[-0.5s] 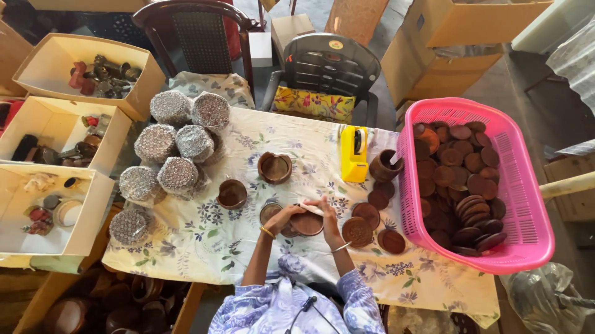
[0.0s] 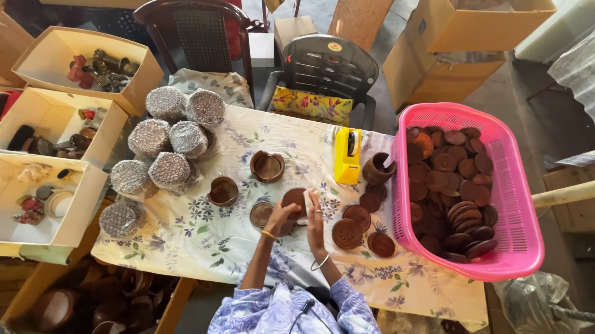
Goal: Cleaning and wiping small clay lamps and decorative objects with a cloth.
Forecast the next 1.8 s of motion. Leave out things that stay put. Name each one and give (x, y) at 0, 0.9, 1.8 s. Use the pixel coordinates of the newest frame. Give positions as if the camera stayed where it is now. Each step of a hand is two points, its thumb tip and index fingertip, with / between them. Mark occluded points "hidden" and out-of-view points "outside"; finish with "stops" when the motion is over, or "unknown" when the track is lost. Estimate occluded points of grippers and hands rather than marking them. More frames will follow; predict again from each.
round brown disc: (295, 202) (301, 223) (282, 202)
small white cloth: (310, 200) (306, 208) (291, 195)
left hand: (296, 201)/(299, 205) (296, 209)/(301, 212) (273, 194)/(289, 198)
right hand: (311, 207)/(310, 193) (320, 197)/(303, 197) (292, 201)/(289, 191)

